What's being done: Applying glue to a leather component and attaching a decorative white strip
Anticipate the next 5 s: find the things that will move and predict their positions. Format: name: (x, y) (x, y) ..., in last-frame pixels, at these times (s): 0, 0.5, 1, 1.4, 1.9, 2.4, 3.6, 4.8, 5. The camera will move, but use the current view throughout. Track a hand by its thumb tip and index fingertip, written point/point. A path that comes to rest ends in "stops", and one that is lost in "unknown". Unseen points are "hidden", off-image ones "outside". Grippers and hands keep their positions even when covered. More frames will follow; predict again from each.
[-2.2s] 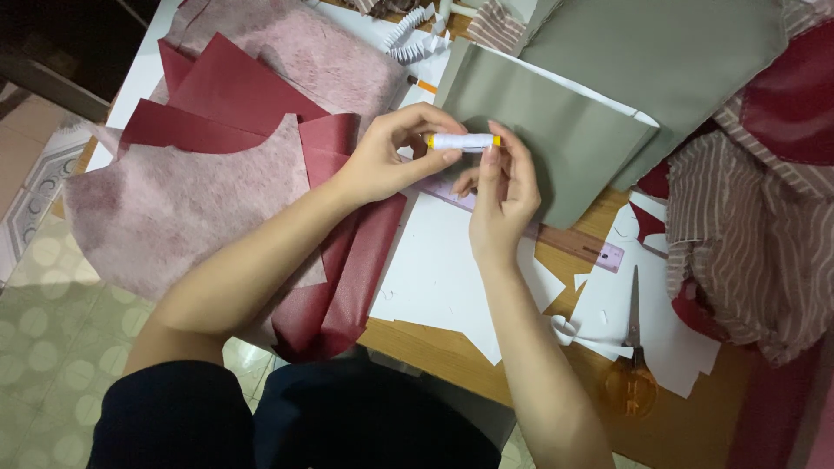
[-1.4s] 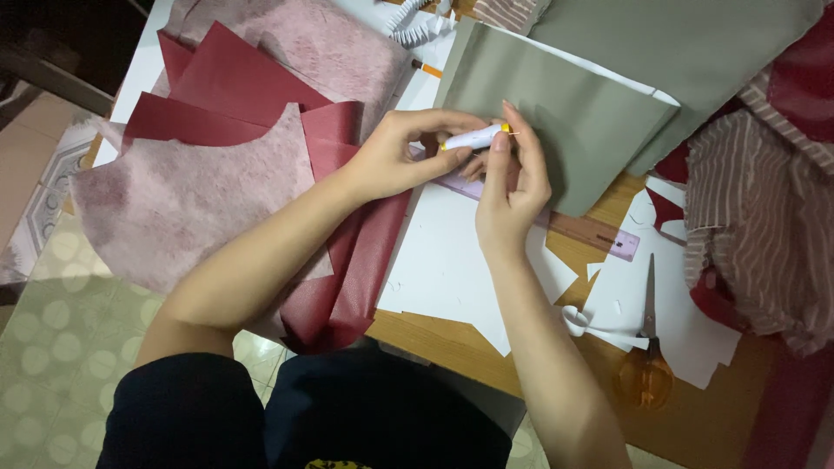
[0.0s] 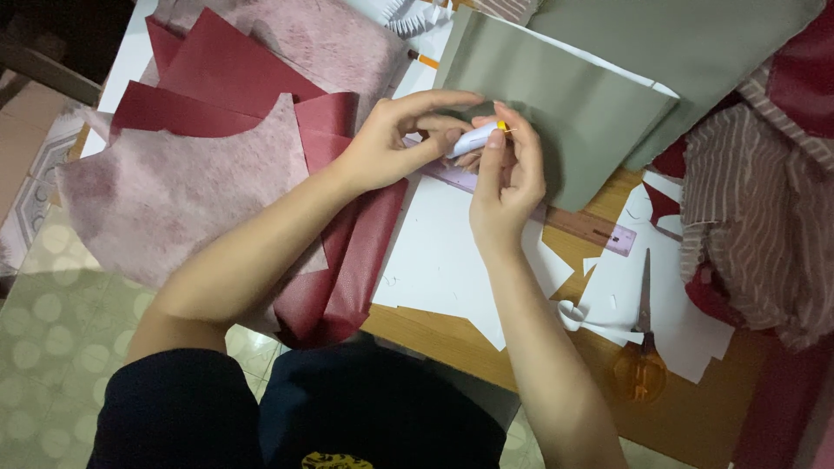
left hand: (457, 135)/(482, 99) (465, 148)/(477, 99) (463, 141)/(475, 99) (465, 144)/(473, 101) (464, 148)/(473, 100) stops

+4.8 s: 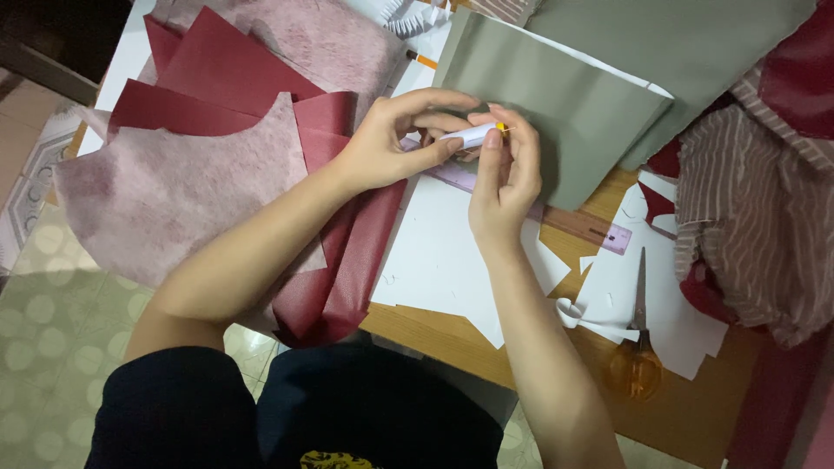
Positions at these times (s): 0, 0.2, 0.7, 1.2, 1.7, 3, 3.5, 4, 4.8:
white thread spool with yellow ends: (472, 135) (471, 136) (470, 136) (469, 137) (469, 138) (468, 125) (470, 122) (455, 87) (363, 6)
left hand: (461, 146)/(473, 104) (463, 151)/(475, 106) (462, 144)/(475, 104) (457, 139)/(474, 103) (460, 145)/(473, 107) (456, 131)/(465, 95) (460, 148)/(468, 94) (448, 111)/(447, 71) (363, 15)/outside
right hand: (496, 139)/(497, 113) (495, 136)/(494, 116) (493, 137)/(492, 117) (492, 139)/(491, 118) (489, 138)/(490, 118) (489, 139)/(508, 113) (485, 138)/(509, 108) (488, 136)/(524, 107) (491, 137)/(495, 125)

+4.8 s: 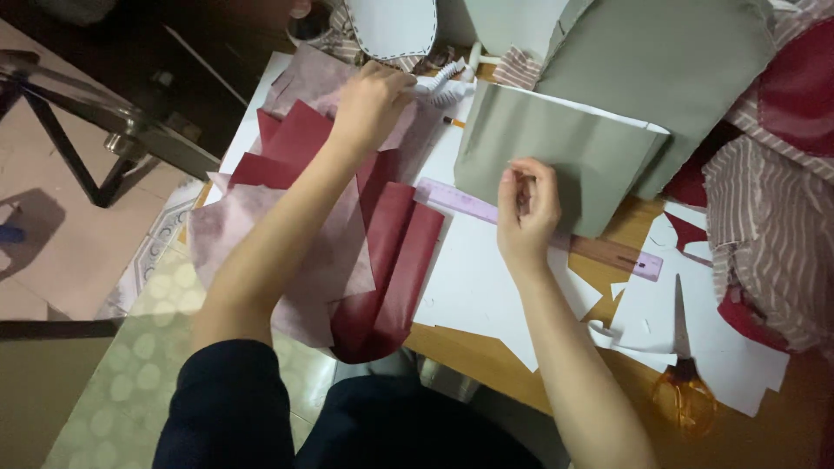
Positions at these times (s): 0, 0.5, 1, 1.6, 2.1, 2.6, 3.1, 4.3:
white thread spool with yellow ends: (412, 89) (403, 86) (395, 83) stops
white pleated paper strip: (446, 86) (449, 75) (430, 29) (505, 153) (517, 165) (570, 182) (599, 198) (585, 198)
left hand: (410, 95)/(410, 84) (440, 86)/(430, 73) (409, 45)/(423, 42) (479, 144)/(500, 145) (497, 180)/(506, 141) (485, 160)/(491, 138) (426, 102)/(413, 63) (483, 154)/(487, 169)
right hand: (511, 175)/(514, 166) (506, 174)/(506, 169) (504, 175)/(504, 169) (513, 169)/(520, 156) (534, 177)/(541, 166) (579, 194)/(585, 184) (611, 209)/(620, 198) (595, 201)/(601, 186)

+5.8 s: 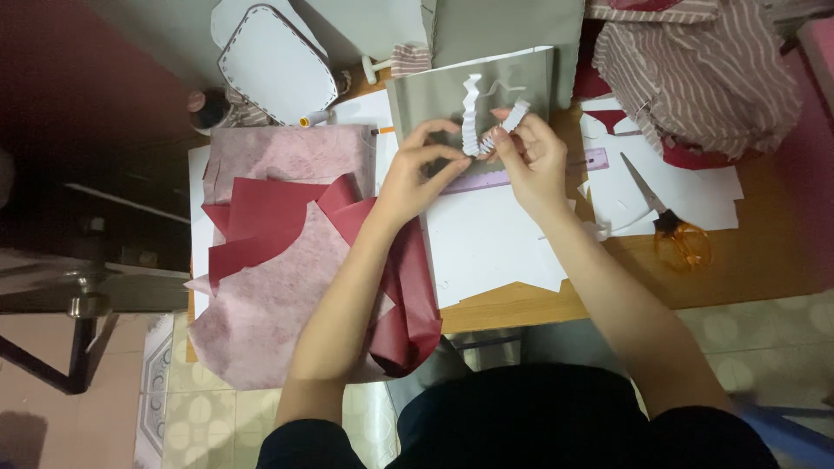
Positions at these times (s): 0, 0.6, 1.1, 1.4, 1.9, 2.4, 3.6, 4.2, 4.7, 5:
white pleated paper strip: (487, 130) (500, 124) (483, 132) (463, 142) (468, 142) (468, 148) (462, 156) (455, 158) (455, 164) (448, 162)
left hand: (470, 164)/(468, 160) (365, 113)/(352, 95) (434, 136)/(418, 104) (445, 140)/(433, 103) (450, 145)/(444, 119) (460, 150)/(455, 129) (454, 149)/(458, 123) (446, 145)/(459, 126) (454, 149)/(463, 135) (450, 152)/(459, 136)
right hand: (495, 130)/(497, 111) (509, 122)/(511, 103) (493, 132)/(495, 107) (473, 152)/(478, 119) (475, 149)/(481, 119) (470, 155)/(478, 133) (491, 141)/(483, 126) (472, 159)/(480, 122) (472, 158)/(481, 135) (473, 159)/(481, 141)

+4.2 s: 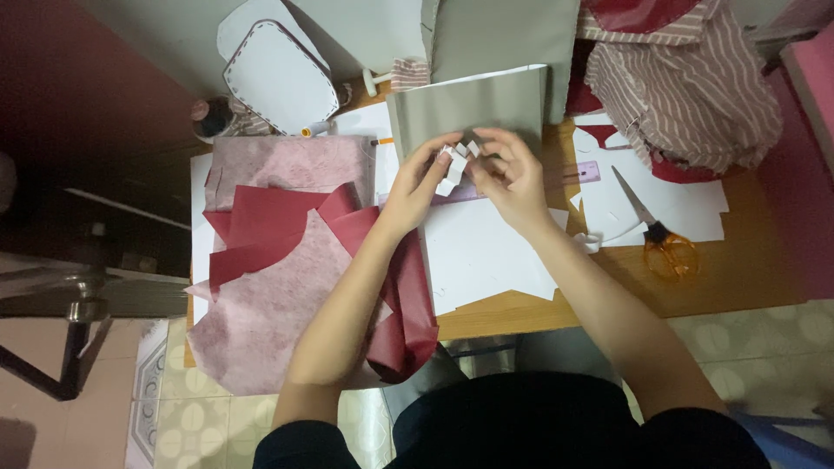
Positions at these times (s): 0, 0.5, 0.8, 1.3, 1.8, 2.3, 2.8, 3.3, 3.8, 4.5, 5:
left hand: (446, 154)/(459, 136) (454, 159)/(463, 145) (450, 161)/(459, 146) (442, 157)/(451, 142) (448, 167)/(456, 144) (451, 164)/(453, 149) (449, 166)/(449, 135) (447, 166)/(457, 149) (449, 167)/(453, 151) (452, 169)/(455, 156) (454, 171)/(461, 157)
right hand: (471, 168)/(479, 133) (471, 167)/(481, 146) (472, 169)/(480, 151) (469, 172)/(472, 159) (467, 168)/(459, 157) (469, 171)/(460, 161) (473, 165)/(468, 157) (472, 161)/(465, 154) (471, 157)/(472, 153) (475, 157)/(479, 146) (474, 159)/(480, 148)

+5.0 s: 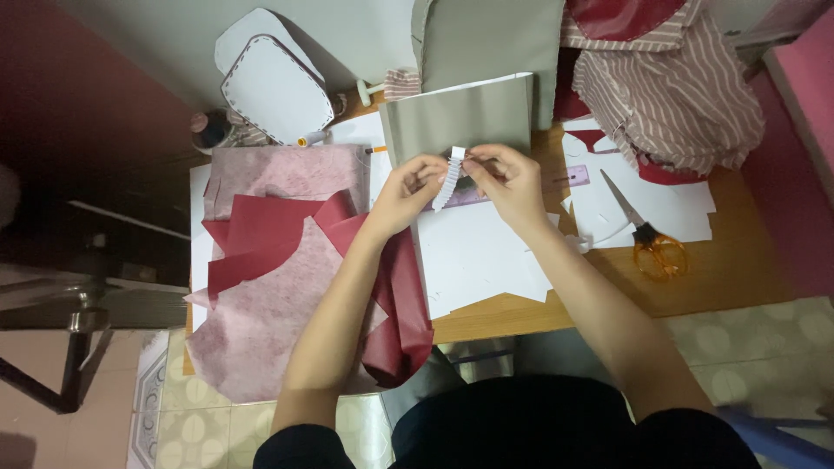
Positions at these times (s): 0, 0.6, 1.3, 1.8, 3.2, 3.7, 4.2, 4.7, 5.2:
white pleated paper strip: (451, 176) (454, 177) (462, 172) (462, 179) (456, 169) (453, 171) (453, 182) (449, 188) (444, 195)
left hand: (447, 177)/(454, 163) (449, 178)/(451, 162) (453, 174)/(458, 164) (447, 170)/(453, 163) (453, 174)/(455, 142) (442, 165)/(443, 131) (441, 167)/(436, 124) (440, 169)/(441, 127) (423, 158)/(435, 129)
right hand: (466, 164)/(472, 153) (463, 168)/(465, 152) (479, 153)/(456, 144) (472, 158)/(466, 157) (462, 160)/(465, 156) (455, 162)/(460, 158) (461, 158)/(457, 169) (454, 172)/(458, 159) (448, 182)/(447, 159)

